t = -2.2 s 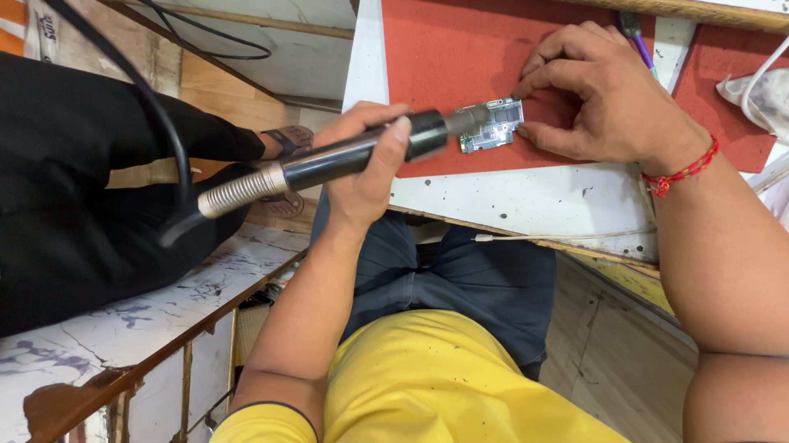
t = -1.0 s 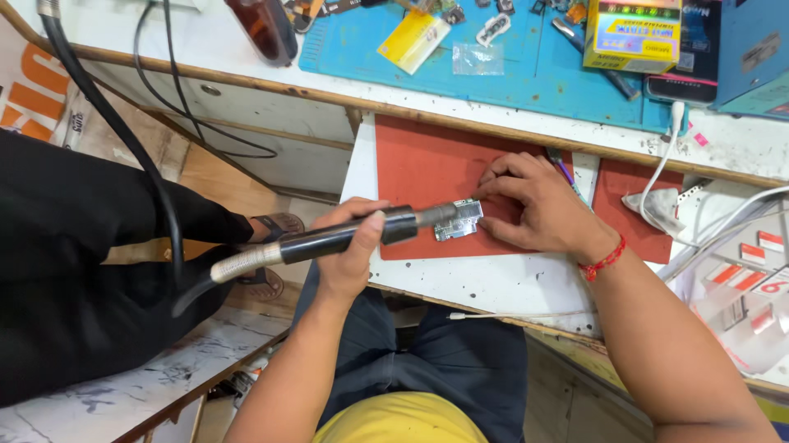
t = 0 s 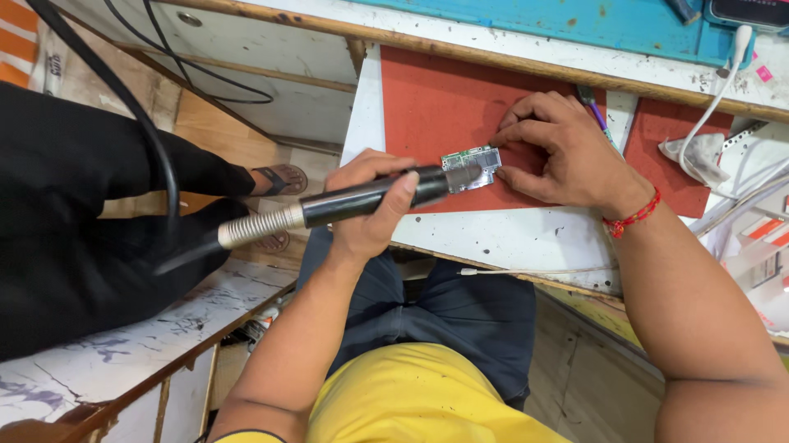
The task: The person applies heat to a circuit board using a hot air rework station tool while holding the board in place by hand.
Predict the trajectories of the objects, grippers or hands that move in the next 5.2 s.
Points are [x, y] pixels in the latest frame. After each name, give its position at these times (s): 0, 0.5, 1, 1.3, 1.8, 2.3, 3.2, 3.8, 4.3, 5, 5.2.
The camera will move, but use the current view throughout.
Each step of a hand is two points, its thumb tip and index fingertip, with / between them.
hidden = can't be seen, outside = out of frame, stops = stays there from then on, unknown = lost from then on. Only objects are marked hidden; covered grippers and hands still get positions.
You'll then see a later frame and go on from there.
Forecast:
black hot air gun handpiece: [350, 203] [350, 192] [350, 220] [350, 206] [331, 201] [339, 204] [321, 203] [346, 201] [347, 207] stops
left hand: [410, 175]/[406, 161] [410, 169]/[408, 155] [417, 196]/[413, 180] [411, 184]/[407, 166] [393, 168]/[391, 156] [401, 177]/[400, 166] [384, 171]/[387, 159] [405, 174]/[404, 166] [403, 180]/[403, 167] [406, 177]/[400, 163] [409, 183]/[403, 167]
right hand: [507, 177]/[501, 146] [535, 232]/[536, 188] [517, 298]/[511, 251] [495, 335]/[487, 289] [501, 185]/[491, 144] [504, 186]/[492, 154] [500, 335]/[508, 313] [505, 182]/[498, 153] [507, 184]/[500, 155] [506, 176]/[501, 147] [507, 171]/[497, 145]

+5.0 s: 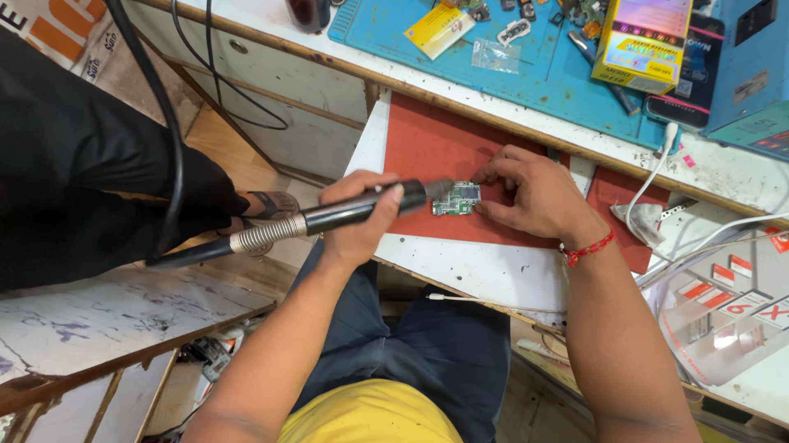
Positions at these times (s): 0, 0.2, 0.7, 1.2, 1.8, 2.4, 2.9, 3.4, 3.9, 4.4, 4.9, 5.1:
black hot air gun handpiece: [343, 213] [347, 215] [342, 213] [340, 212] [349, 218] [344, 205] [348, 211] [349, 212] [333, 207] [335, 210] [341, 210] [331, 201]

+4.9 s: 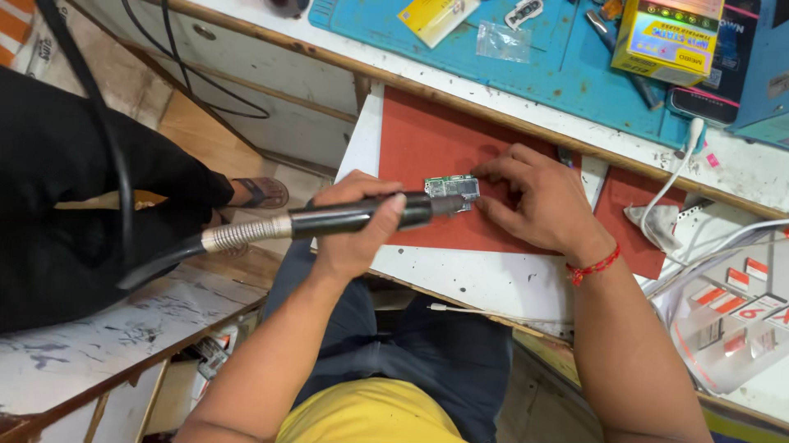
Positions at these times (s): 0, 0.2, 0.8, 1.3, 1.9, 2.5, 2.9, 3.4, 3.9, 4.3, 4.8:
black hot air gun handpiece: [335, 218] [323, 208] [315, 209] [323, 213] [327, 216] [335, 225] [318, 216] [328, 219] [338, 227] [334, 225] [332, 220]

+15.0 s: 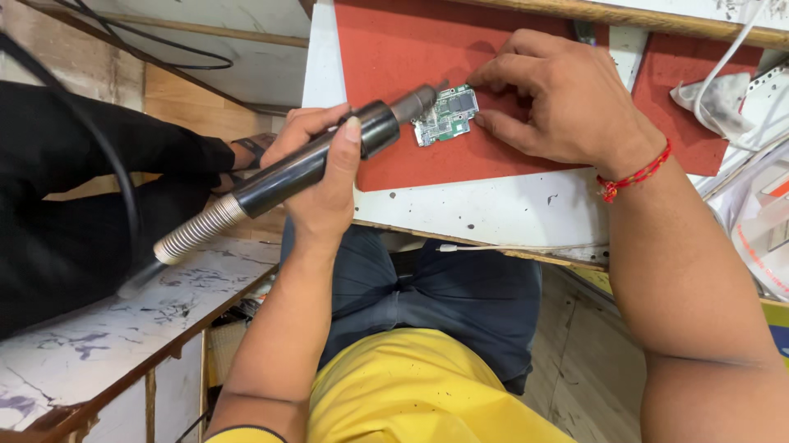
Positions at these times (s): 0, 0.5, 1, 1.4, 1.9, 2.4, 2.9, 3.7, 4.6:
black hot air gun handpiece: [296, 171] [306, 172] [309, 169] [309, 177] [299, 161] [304, 169] [299, 179] [315, 181] [318, 181]
left hand: [364, 134]/[355, 118] [372, 133]/[361, 119] [377, 137]/[366, 121] [369, 147]/[358, 132] [371, 132]/[360, 118] [374, 129]/[362, 114] [360, 144]/[354, 130] [379, 144]/[365, 123] [383, 146]/[371, 123]
right hand: [484, 116]/[481, 85] [494, 118]/[482, 87] [492, 115]/[483, 84] [494, 116]/[488, 82] [503, 103]/[495, 69] [501, 101]/[492, 71] [505, 104]/[496, 70] [501, 104]/[493, 73] [494, 111]/[485, 82]

